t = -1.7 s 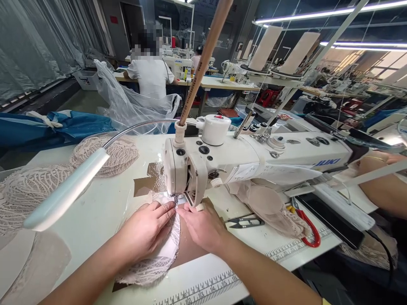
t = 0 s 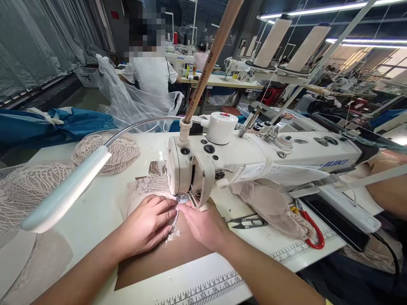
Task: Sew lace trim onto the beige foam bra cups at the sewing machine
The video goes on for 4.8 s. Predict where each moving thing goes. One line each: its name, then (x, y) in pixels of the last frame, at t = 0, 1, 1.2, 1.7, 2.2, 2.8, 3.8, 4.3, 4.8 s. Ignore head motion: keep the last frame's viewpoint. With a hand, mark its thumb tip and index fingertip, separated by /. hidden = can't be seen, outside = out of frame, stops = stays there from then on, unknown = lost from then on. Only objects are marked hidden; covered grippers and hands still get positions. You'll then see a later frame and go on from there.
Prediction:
beige foam bra cup with lace: (146, 204) (143, 205) (142, 205) (140, 205) (138, 206) (136, 198) (126, 191) stops
left hand: (172, 222)/(180, 214) (173, 219)/(179, 213) (173, 221)/(180, 217) (173, 218)/(179, 214) (175, 222)/(182, 218) (171, 208)/(174, 208) (150, 193)/(152, 182) unknown
right hand: (187, 212)/(180, 211) (190, 214)/(179, 209) (188, 218)/(178, 214) (192, 212)/(182, 207) (189, 222)/(183, 221) (189, 215)/(178, 209) (189, 215)/(178, 213) (189, 216)/(180, 216) (187, 232)/(183, 238)

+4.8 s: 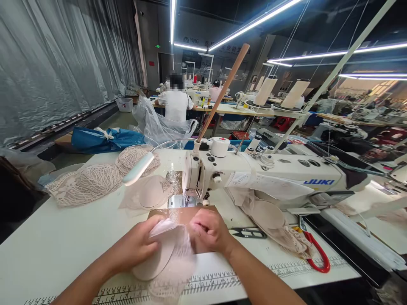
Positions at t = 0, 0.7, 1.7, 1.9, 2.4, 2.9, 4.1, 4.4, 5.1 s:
beige foam bra cup with lace: hidden (173, 257) (162, 279) (165, 260) (168, 257) (165, 251) (156, 236) stops
right hand: (193, 223)/(190, 230) (190, 228)/(190, 228) (193, 245)/(184, 240) (189, 232)/(189, 228) (191, 225)/(188, 218) (189, 220)/(188, 213) (197, 218)/(191, 219) (197, 215)/(189, 212) (196, 213)/(190, 212)

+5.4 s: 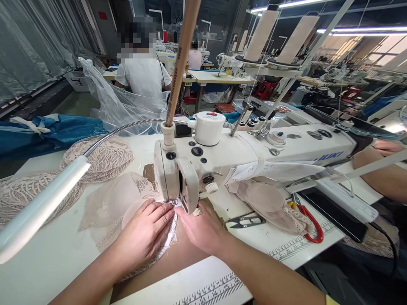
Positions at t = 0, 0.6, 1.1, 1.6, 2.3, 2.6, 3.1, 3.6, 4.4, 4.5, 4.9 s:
beige foam bra cup with lace: (146, 237) (147, 228) (148, 225) (148, 223) (150, 225) (150, 226) (152, 232) (148, 229) stops
left hand: (168, 225)/(179, 215) (141, 210)/(134, 202) (155, 218)/(150, 222) (158, 216)/(155, 212) (162, 217)/(155, 225) (162, 217)/(154, 225) (156, 214)/(162, 212) (159, 225)/(176, 216) (158, 227)/(176, 214) (159, 226)/(176, 213) (160, 223)/(176, 213)
right hand: (185, 215)/(178, 214) (176, 234)/(179, 235) (174, 238)/(174, 232) (174, 234)/(173, 224) (177, 230)/(174, 225) (178, 229)/(177, 225) (179, 228)/(178, 225) (184, 219)/(177, 214) (186, 220)/(176, 215) (186, 219)/(176, 213) (186, 217)/(176, 212)

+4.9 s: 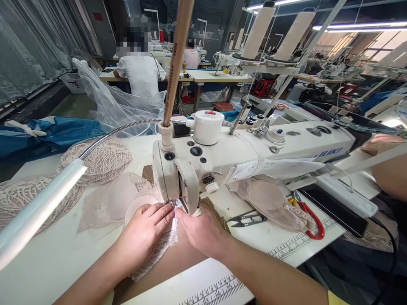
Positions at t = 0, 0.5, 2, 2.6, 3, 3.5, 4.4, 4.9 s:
beige foam bra cup with lace: (149, 230) (149, 224) (144, 216) (144, 217) (143, 216) (143, 214) (143, 213) (142, 209)
left hand: (161, 224)/(177, 214) (162, 219)/(174, 215) (161, 226)/(174, 219) (164, 231)/(177, 217) (168, 228)/(177, 214) (168, 232)/(177, 220) (168, 226)/(176, 214) (165, 221)/(176, 214)
right hand: (187, 217)/(177, 212) (187, 219)/(179, 219) (189, 224)/(177, 224) (193, 226)/(178, 223) (192, 220)/(177, 211) (189, 231)/(177, 230) (191, 235)/(185, 238) (191, 221)/(177, 214)

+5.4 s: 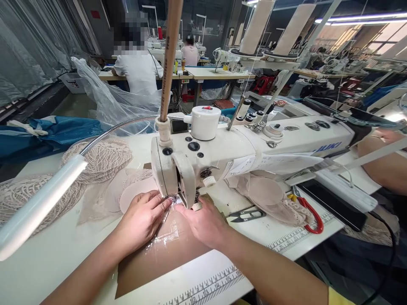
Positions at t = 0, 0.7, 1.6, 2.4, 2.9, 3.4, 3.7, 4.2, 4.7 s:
beige foam bra cup with lace: (141, 198) (148, 225) hidden (150, 226) (146, 219) (144, 216) (147, 214) (140, 211) (134, 203)
left hand: (162, 211)/(169, 210) (160, 259)/(169, 239) unknown
right hand: (191, 213)/(177, 208) (188, 213)/(178, 209) (162, 249)/(165, 222) (186, 236)/(181, 235) (185, 233)/(186, 233) (184, 228)/(181, 225) (185, 231)/(182, 228) (177, 234)/(176, 225) (169, 235)/(170, 215)

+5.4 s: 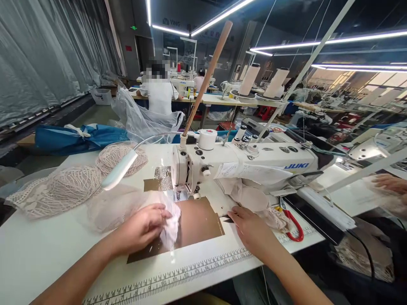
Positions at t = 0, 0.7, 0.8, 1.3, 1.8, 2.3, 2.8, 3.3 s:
beige foam bra cup with lace: (162, 217) (162, 243) (162, 243) (160, 251) (162, 256) (163, 260) (164, 261) (168, 260)
black thread snips: (230, 218) (221, 213) (213, 212) (184, 216) (179, 221) (177, 216) (184, 219) (181, 221)
left hand: (162, 226)/(168, 231) (166, 216)/(166, 208) (167, 217)/(163, 216) (167, 218)/(167, 224) (171, 223)/(170, 231) (175, 225)/(169, 236) (158, 223)/(163, 215) (157, 247)/(160, 240)
right hand: (241, 223)/(227, 213) (222, 216)/(213, 207) (211, 217)/(202, 208) (178, 221)/(172, 215) (174, 222)/(170, 221) (170, 225)/(168, 216) (175, 232)/(176, 225) (173, 227)/(173, 231)

